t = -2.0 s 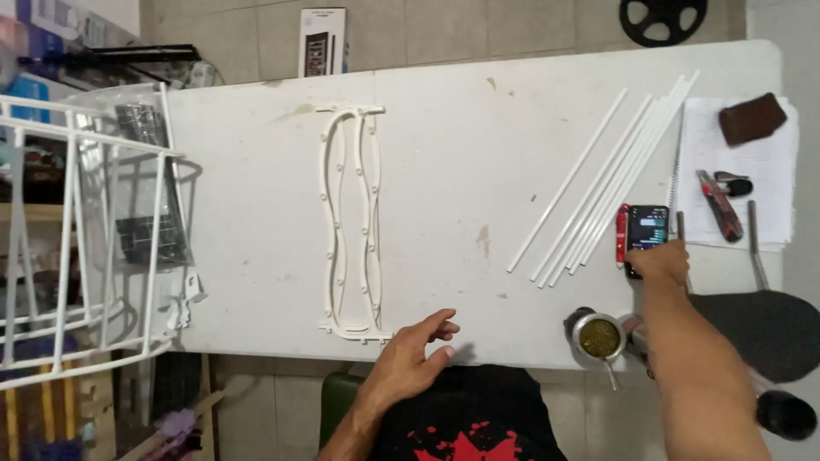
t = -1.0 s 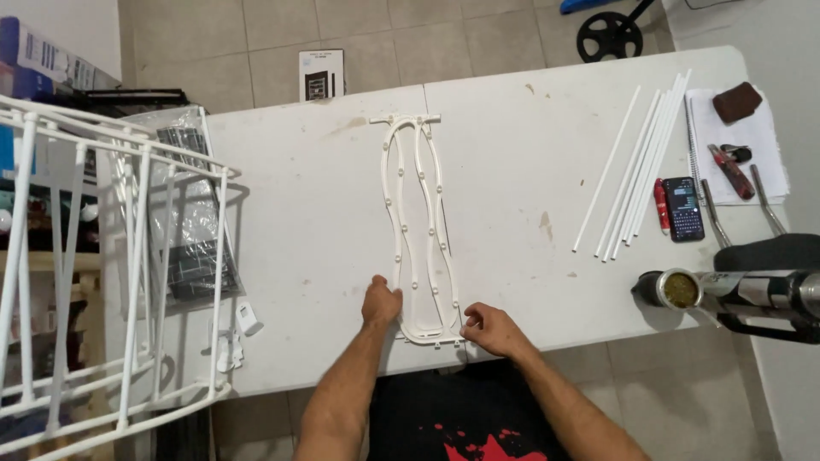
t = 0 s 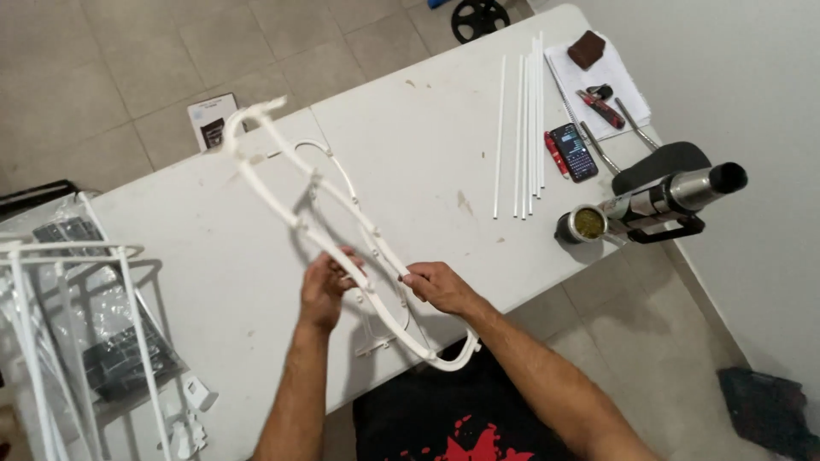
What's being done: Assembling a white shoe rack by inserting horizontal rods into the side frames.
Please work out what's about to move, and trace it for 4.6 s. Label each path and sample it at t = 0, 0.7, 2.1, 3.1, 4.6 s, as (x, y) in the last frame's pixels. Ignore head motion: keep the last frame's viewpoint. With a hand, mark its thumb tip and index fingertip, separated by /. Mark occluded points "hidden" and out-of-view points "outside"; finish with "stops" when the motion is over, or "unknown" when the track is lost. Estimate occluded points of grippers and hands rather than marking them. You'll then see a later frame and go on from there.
white wavy plastic side frame: (340, 243) (395, 235) (363, 275) (353, 301) (376, 365)
white rod: (500, 137) (500, 127) (525, 274) (552, 265) (578, 281)
left hand: (319, 261)/(349, 249) (398, 245)/(406, 272) (298, 273)/(336, 270) (323, 277)/(346, 282) (341, 350)/(370, 376)
right hand: (404, 276)/(410, 293) (492, 202)/(502, 201) (540, 308)/(531, 288) (579, 291)/(589, 273) (612, 320)/(637, 303)

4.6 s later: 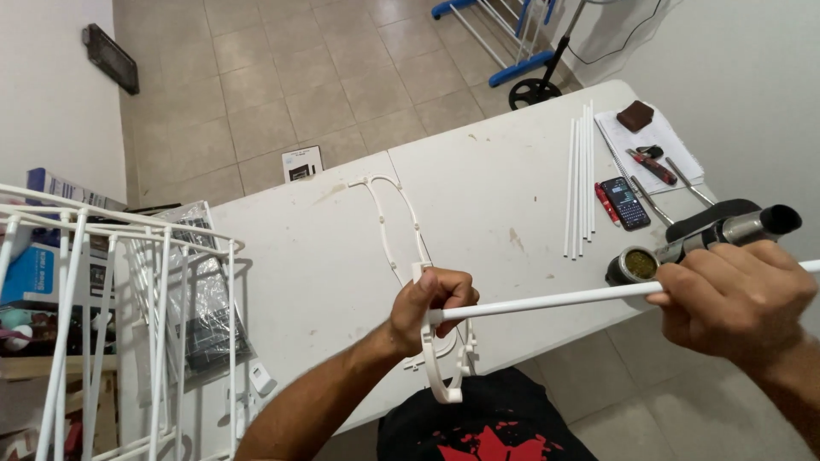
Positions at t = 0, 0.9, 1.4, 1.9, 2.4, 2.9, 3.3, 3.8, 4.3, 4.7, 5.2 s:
white wavy plastic side frame: (442, 336) (434, 281) (433, 265) (431, 250) (430, 236) (418, 224) (427, 229) (420, 229) (442, 232) (446, 226) (436, 236)
white rod: (628, 291) (579, 147) (575, 119) (571, 90) (567, 58) (562, 101) (587, 154) (555, 116) (594, 149) (574, 140) (576, 130)
white rod: (570, 187) (570, 187) (574, 177) (561, 185) (562, 162) (592, 240) (604, 231) (606, 241) (618, 243) (610, 248) (620, 250)
left hand: (435, 275)/(445, 319) (402, 308)/(411, 313) unknown
right hand: (653, 286)/(678, 285) (619, 177)/(633, 182) (560, 243)/(567, 240) (556, 237)/(559, 233) (603, 204)/(578, 226) (598, 245)/(589, 226) (613, 222)/(614, 221) (648, 224)/(653, 218) (639, 226)/(649, 235) (663, 229)/(656, 215) (680, 229)/(675, 221)

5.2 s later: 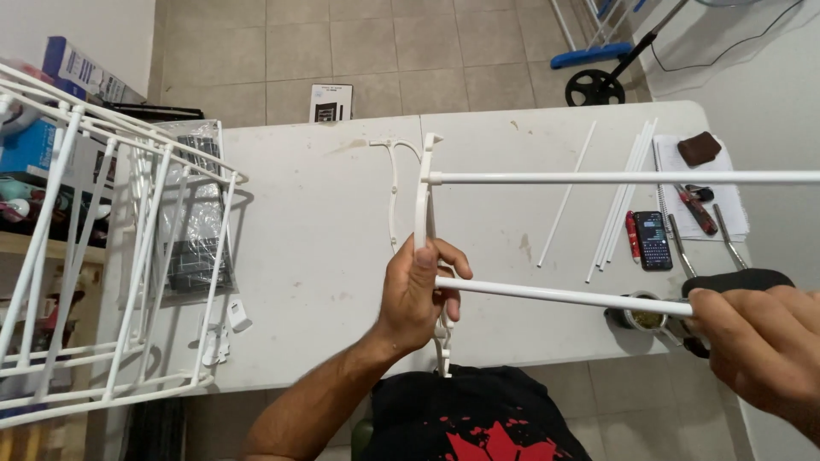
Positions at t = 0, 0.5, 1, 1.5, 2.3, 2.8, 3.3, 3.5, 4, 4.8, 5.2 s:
white wavy plastic side frame: (432, 250) (430, 254) (429, 252) (423, 255) (425, 268) (427, 260) (377, 267) (335, 256) (355, 262) (307, 240) (278, 275)
white rod: (628, 178) (624, 178) (617, 200) (617, 199) (616, 201) (640, 155) (403, 93) (343, 72) (313, 53) outside (484, 31)
white rod: (628, 303) (625, 292) (622, 314) (613, 312) (627, 311) (639, 271) (460, 129) (375, 105) (404, 75) (543, 133) (503, 185)
white rod: (566, 195) (566, 195) (566, 195) (566, 195) (566, 195) (566, 195) (566, 195) (565, 192) (563, 163) (695, 233) (543, 267)
left hand: (425, 247)/(462, 270) (432, 256)/(456, 273) (422, 253)/(447, 283) (411, 261)/(432, 293) (456, 297)/(493, 306) (388, 269)/(409, 250) (366, 250)/(384, 254) (328, 235)/(347, 244) (332, 215)/(357, 233) (294, 190)/(321, 205) (257, 232)/(306, 224)
right hand: (704, 315)/(702, 304) (680, 297)/(678, 297) (684, 309)/(687, 322) (630, 319)/(637, 311) (621, 302)/(637, 317) (594, 283)/(617, 270) (585, 221)/(596, 219) (541, 245)/(557, 239) (543, 246)/(545, 240) (651, 277)/(649, 267) (549, 305)/(545, 286)

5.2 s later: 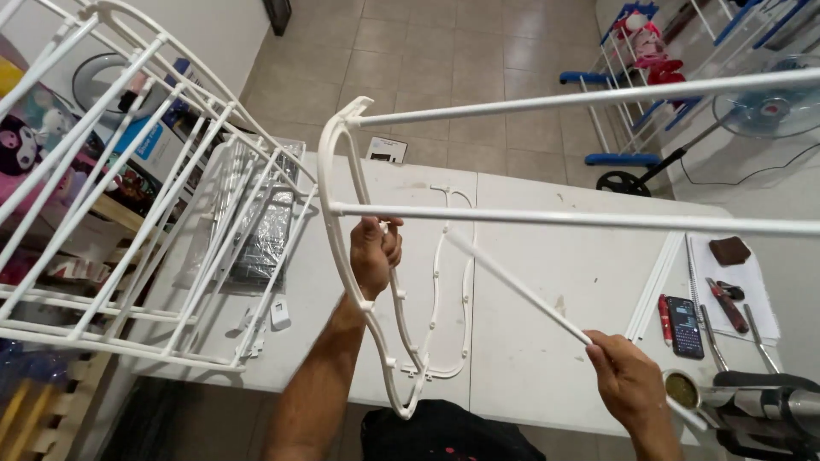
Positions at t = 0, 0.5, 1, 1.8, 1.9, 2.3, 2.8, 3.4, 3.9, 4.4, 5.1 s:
white wavy plastic side frame: (369, 262) (384, 266) (416, 264) (452, 282) (444, 281) (433, 265) (425, 281) (411, 267) hidden hidden (387, 269)
white rod: (589, 99) (593, 228) (604, 254) (642, 264) (640, 260) (647, 226) (627, 215) (520, 203) hidden hidden (514, 134)
white rod: (583, 219) (582, 371) (594, 390) (631, 392) (629, 386) (632, 355) (612, 314) (524, 282) hidden hidden (536, 192)
white rod: (574, 330) (598, 332) (614, 350) (623, 356) (619, 352) (631, 335) (596, 304) (532, 267) hidden hidden (516, 216)
white rod: hidden hidden hidden hidden hidden hidden hidden (707, 259) (661, 263) (693, 234) (600, 332)
left hand: (366, 220)/(400, 226) (395, 265)/(420, 276) (452, 306)/(405, 291) (453, 300)/(437, 307) (436, 289)/(435, 299) (441, 269)/(438, 281) (404, 264)/(409, 239) (416, 316)/(415, 334) unknown
right hand: (595, 349)/(591, 332) (617, 339)/(619, 332) (633, 357)/(637, 366) (603, 349)/(612, 364) (602, 342)/(613, 365) (592, 324)/(610, 332) (580, 296)/(582, 305) (601, 287)/(608, 291) (621, 317)/(630, 324) (651, 297)/(638, 299) (627, 340)/(632, 332)

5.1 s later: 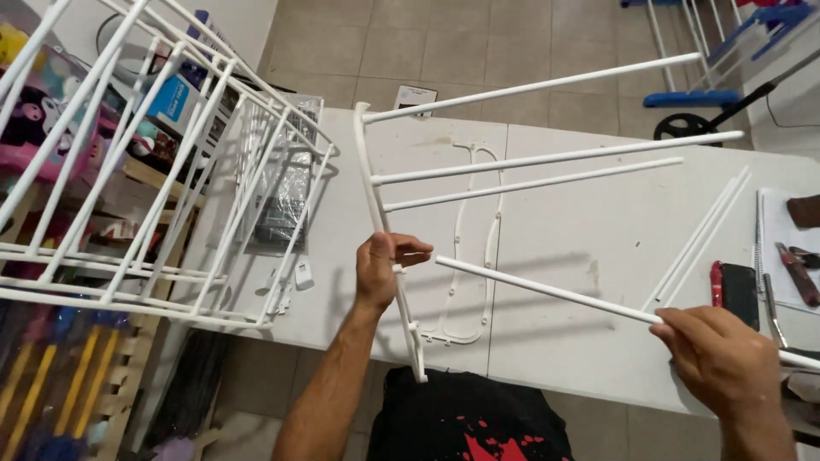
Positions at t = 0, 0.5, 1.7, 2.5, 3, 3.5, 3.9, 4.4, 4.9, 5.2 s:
white wavy plastic side frame: (388, 243) (374, 240) (408, 239) (403, 222) (402, 230) (436, 222) (419, 220) (414, 213) (379, 223) (386, 219)
white rod: (534, 87) (553, 66) (597, 112) (657, 30) (708, 18) (719, 44) (569, 67) (519, 96) outside outside
white rod: (557, 158) (568, 161) (599, 219) (643, 172) (675, 175) (701, 148) (609, 116) (513, 125) outside (437, 33)
white rod: (534, 184) (554, 184) (586, 224) (639, 201) (669, 200) (660, 192) (605, 173) (526, 173) (462, 103) (551, 86)
white rod: (628, 311) (602, 300) (620, 318) (641, 305) (653, 318) (670, 281) (599, 246) (552, 203) (494, 150) (564, 172)
white rod: hidden hidden hidden hidden hidden hidden (701, 240) (701, 240) (719, 232) (772, 175)
left hand: (376, 234)/(415, 253) (356, 237)/(383, 267) (399, 260)/(444, 288) (385, 290)/(443, 286) (384, 290)/(437, 297) (411, 263)/(416, 237) (443, 254)/(454, 267) (435, 262)/(447, 275) (400, 274)/(425, 277) (423, 241)/(442, 255)
right hand: (656, 325)/(663, 316) (615, 308)/(628, 301) (584, 311)/(605, 325) (618, 313)/(648, 301) (613, 325)/(636, 323) (623, 273)/(648, 290) (610, 254)/(613, 253) (668, 281)/(675, 283) (693, 281)/(689, 279) (716, 247)/(704, 252)

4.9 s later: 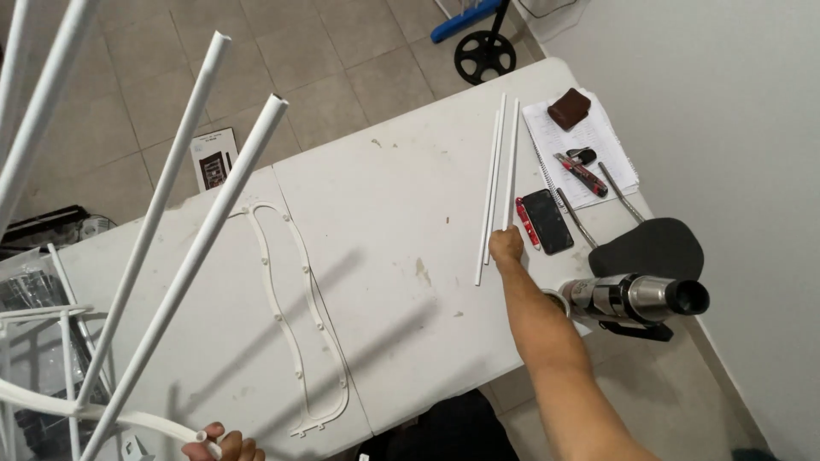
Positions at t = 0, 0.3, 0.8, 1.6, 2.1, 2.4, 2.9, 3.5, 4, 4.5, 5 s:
white wavy plastic side frame: (115, 420) (97, 435) (116, 419) (89, 441) (106, 438) (90, 441) (130, 407) (152, 398) (136, 415) (141, 434) (136, 411)
white rod: (15, 64) outside (1, 187) (127, 161) (168, 122) (175, 132) (226, 123) (209, 112) (150, 192) (110, 258) (124, 250)
white rod: (45, 102) outside (218, 180) (248, 270) (272, 240) (287, 253) (327, 219) (291, 193) (197, 230) (144, 271) (164, 263)
white rod: (151, 218) (210, 172) (284, 233) (295, 317) (322, 288) (312, 306) (325, 273) (315, 240) (239, 264) (197, 293) (203, 290)
white rod: (179, 284) (266, 265) (342, 312) (349, 406) (372, 384) (368, 388) (386, 353) (358, 315) (284, 303) (231, 310) (240, 306)
white rod: (511, 169) (501, 120) (428, 336) (418, 354) (409, 367) (413, 343) (401, 335) (383, 329) (316, 312) (270, 326) (270, 326)
left hand: (186, 445)/(216, 430) (170, 417)/(205, 412) (135, 420)/(183, 409) (125, 447)/(160, 453) (143, 437)/(171, 446) (123, 445)/(160, 454) (156, 415)/(192, 422) (157, 415)/(190, 381) (177, 453)/(207, 454) (182, 456)/outside (224, 458)/(246, 455)
right hand: (502, 237)/(502, 232) (479, 225)/(474, 232) (415, 386)/(419, 369) (370, 428)/(382, 429) outside/(327, 451) (353, 413)/(364, 422) (331, 406)/(348, 400) (315, 393)/(344, 383) (351, 321)/(350, 311) (467, 274)/(478, 280) (468, 276)/(471, 273)

